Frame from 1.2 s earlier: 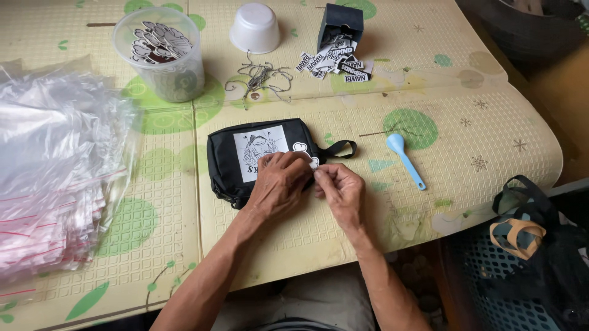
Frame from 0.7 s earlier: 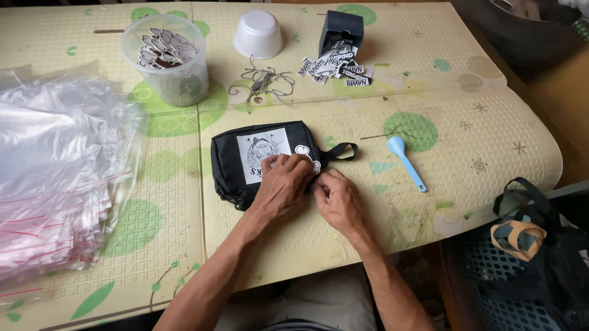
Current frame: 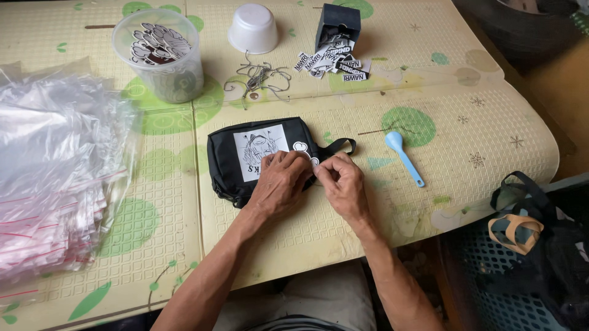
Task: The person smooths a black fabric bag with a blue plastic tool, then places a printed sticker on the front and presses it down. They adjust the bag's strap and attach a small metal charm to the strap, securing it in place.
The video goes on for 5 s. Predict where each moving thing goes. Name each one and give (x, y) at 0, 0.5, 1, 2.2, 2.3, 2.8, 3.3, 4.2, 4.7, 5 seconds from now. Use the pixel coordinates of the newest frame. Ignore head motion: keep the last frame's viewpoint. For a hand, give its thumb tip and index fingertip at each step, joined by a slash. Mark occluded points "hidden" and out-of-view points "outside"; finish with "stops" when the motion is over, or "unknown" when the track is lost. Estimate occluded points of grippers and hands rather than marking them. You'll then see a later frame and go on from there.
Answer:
left hand: (308, 177)/(306, 173) (308, 175)/(306, 173) (308, 175)/(306, 173) (306, 175)/(305, 174) (306, 175)/(305, 174) (306, 175)/(304, 174) (305, 178)/(304, 176) (301, 180)/(305, 177) (307, 179)/(303, 170) (299, 168)/(299, 163)
right hand: (318, 167)/(319, 172) (314, 184)/(318, 183) (317, 185)/(314, 185) (313, 170)/(313, 170) (314, 170)/(315, 172) (316, 175)/(315, 175) (317, 174)/(311, 175) (316, 172)/(311, 176) (316, 171)/(309, 176) (318, 172)/(315, 176)

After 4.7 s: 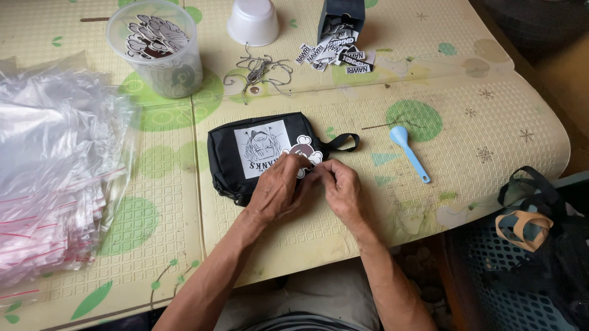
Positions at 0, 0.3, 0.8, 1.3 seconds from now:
left hand: (310, 176)/(306, 167) (302, 165)/(302, 160) (290, 167)/(298, 161) (291, 162)/(293, 162)

